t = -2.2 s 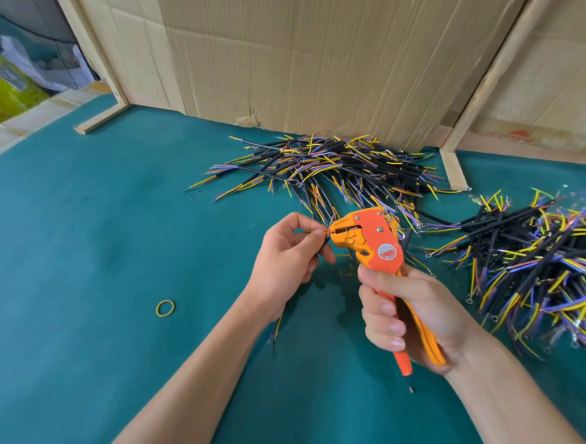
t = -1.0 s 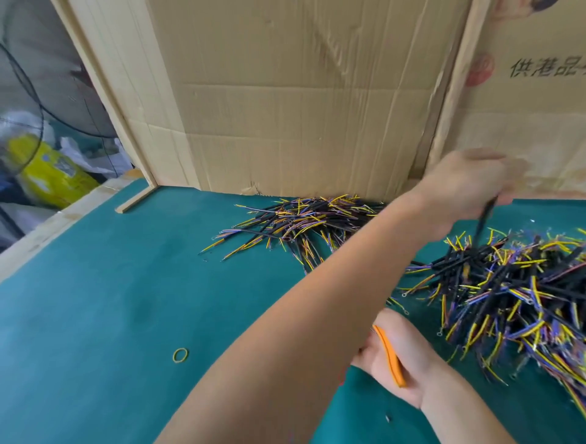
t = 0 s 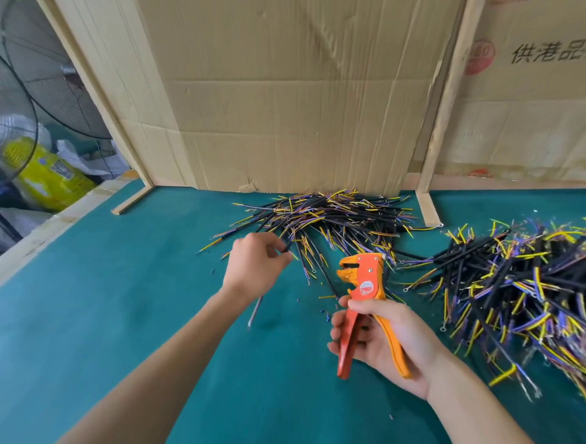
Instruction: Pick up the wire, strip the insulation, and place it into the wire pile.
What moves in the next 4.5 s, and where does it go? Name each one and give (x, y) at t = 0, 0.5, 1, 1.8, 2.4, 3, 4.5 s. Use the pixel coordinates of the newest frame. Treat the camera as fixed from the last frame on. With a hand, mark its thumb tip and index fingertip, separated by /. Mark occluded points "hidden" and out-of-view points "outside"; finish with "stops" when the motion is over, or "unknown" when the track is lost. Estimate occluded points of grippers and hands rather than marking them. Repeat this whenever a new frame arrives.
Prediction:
orange wire stripper: (367, 298) (464, 269) (371, 287) (351, 301) (359, 299) (361, 293) (359, 299)
black sleeved wire: (273, 270) (307, 322) (308, 331) (291, 326) stops
left hand: (288, 254)/(284, 253) (328, 295)/(331, 280) (336, 306)/(333, 288) (310, 278)/(313, 280) (311, 278)/(314, 280) (314, 278)/(316, 277) (310, 277)/(317, 276)
right hand: (345, 310)/(334, 305) (446, 269)/(425, 262) (350, 303)/(332, 281) (337, 321)/(318, 312) (341, 303)/(324, 311) (339, 296)/(325, 305) (336, 317)/(337, 314)

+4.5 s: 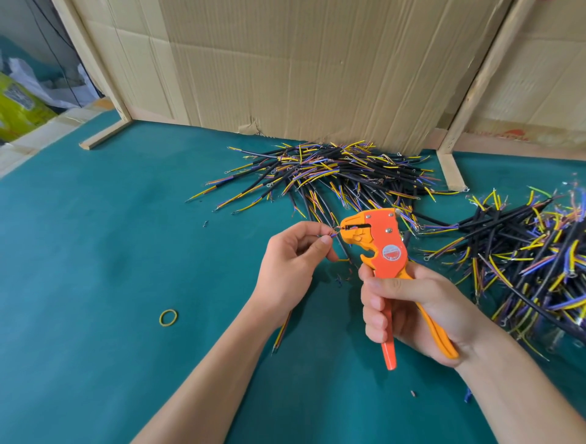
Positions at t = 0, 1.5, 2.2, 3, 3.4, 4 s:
orange wire stripper: (391, 265) (415, 248) (373, 269) (379, 268) (391, 259) (379, 267)
left hand: (324, 236)/(333, 236) (324, 233)/(327, 240) (322, 237)/(323, 239) (322, 244)/(326, 246) (331, 245)/(336, 237) (321, 240)/(329, 233)
right hand: (362, 284)/(361, 281) (395, 259)/(365, 236) (352, 287)/(326, 275) (348, 277)/(346, 279) (363, 258)/(367, 276) (356, 289)/(337, 278)

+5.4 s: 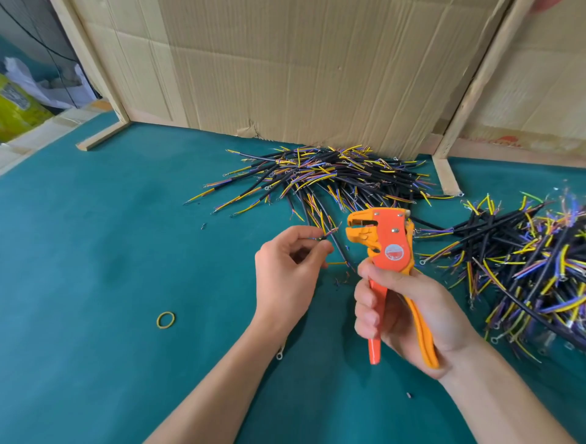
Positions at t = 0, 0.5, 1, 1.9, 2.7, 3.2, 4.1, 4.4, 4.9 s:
orange wire stripper: (393, 263) (413, 262) (408, 261) (413, 253) (420, 248) (393, 257) (382, 272) stops
black sleeved wire: (304, 288) (364, 293) hidden hidden hidden hidden hidden hidden hidden
black sleeved wire: hidden hidden hidden (329, 247) (336, 277) (309, 288) (299, 287) stops
left hand: (325, 244)/(324, 240) (401, 228)/(399, 234) (414, 158)/(406, 163) (332, 262)/(322, 264) (350, 271)/(347, 273) (332, 252)/(337, 238) (319, 246)/(328, 237) stops
right hand: (364, 274)/(365, 278) (390, 278)/(372, 266) (373, 279)/(362, 270) (385, 270)/(362, 250) (402, 258)/(370, 237) (377, 273)/(342, 248) (357, 290)/(335, 283) (356, 284)/(344, 287) (357, 278)/(359, 291)

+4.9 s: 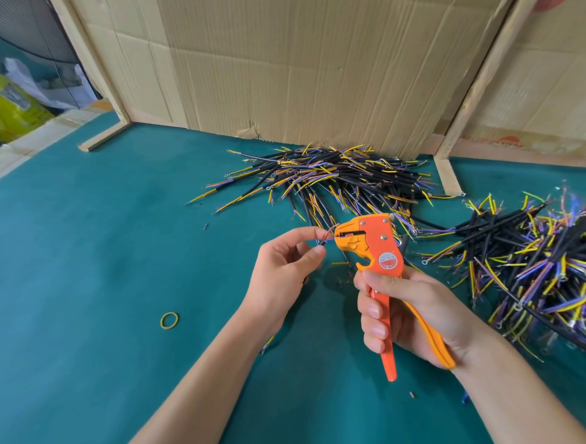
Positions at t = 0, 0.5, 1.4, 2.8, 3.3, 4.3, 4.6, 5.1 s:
orange wire stripper: (387, 269) (386, 272) (395, 264) (384, 275) (383, 275) (403, 266) (395, 271) (393, 272)
black sleeved wire: (301, 288) (302, 287) (302, 279) (294, 286) (294, 286) (303, 275) (352, 286) hidden
left hand: (320, 247)/(330, 237) (323, 246)/(331, 237) (322, 248)/(320, 217) (323, 251)/(330, 236) (320, 250)/(329, 236) (319, 248)/(322, 243) (381, 247)/(382, 241) (410, 181)/(415, 182)
right hand: (360, 279)/(362, 291) (360, 286)/(360, 290) (369, 285)/(359, 274) (357, 288)/(359, 298) (353, 286)/(355, 297) (372, 282)/(362, 274) (384, 306)/(353, 278) (373, 311)/(354, 271)

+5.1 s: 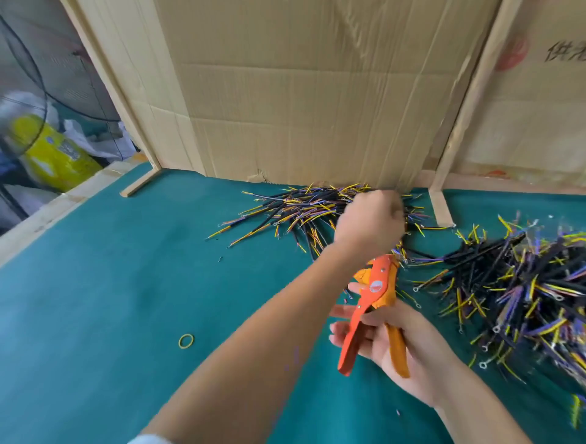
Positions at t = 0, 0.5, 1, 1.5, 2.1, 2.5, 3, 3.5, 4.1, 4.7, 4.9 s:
orange wire stripper: (376, 297) (376, 296) (377, 295) (375, 294) (397, 283) (408, 275) (388, 283) (379, 284) (386, 283) (379, 285) (375, 286)
black sleeved wire: hidden hidden hidden (294, 260) (366, 297) (363, 320) (340, 321) (320, 307) (316, 315) (306, 318) (301, 318)
left hand: (393, 216)/(399, 216) (284, 221)/(281, 214) (281, 213)/(277, 212) (298, 255)/(299, 259) (337, 353)/(337, 353) (354, 329)/(359, 332) (342, 296)/(348, 296) (335, 287)/(344, 264) (338, 284)/(340, 282) (328, 274)/(329, 280) (314, 267)/(318, 275)
right hand: (358, 331)/(345, 296) (360, 322)/(342, 290) (360, 319)/(342, 290) (360, 318)/(341, 288) (385, 302)/(358, 270) (398, 293)/(363, 261) (382, 302)/(349, 271) (368, 306)/(346, 273) (370, 296)/(348, 269) (360, 298)/(342, 272) (360, 300)/(338, 274)

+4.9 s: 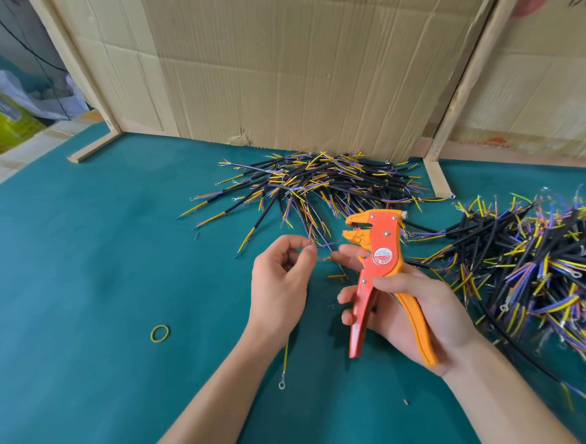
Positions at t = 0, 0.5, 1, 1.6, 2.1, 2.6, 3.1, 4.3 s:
orange wire stripper: (382, 266) (375, 278) (377, 281) (382, 273) (369, 283) (371, 284) (379, 278) (411, 319)
left hand: (309, 245)/(314, 254) (308, 243)/(313, 251) (312, 247)/(315, 254) (314, 247)/(317, 252) (309, 248)/(318, 249) (309, 253)/(317, 250) (314, 253)/(321, 249) (434, 212)/(430, 199)
right hand: (367, 282)/(338, 252) (349, 293)/(329, 277) (350, 296)/(329, 288) (349, 283)/(330, 277) (347, 311)/(325, 293) (342, 311)/(327, 295) (342, 295)/(357, 296) (370, 287)/(364, 274)

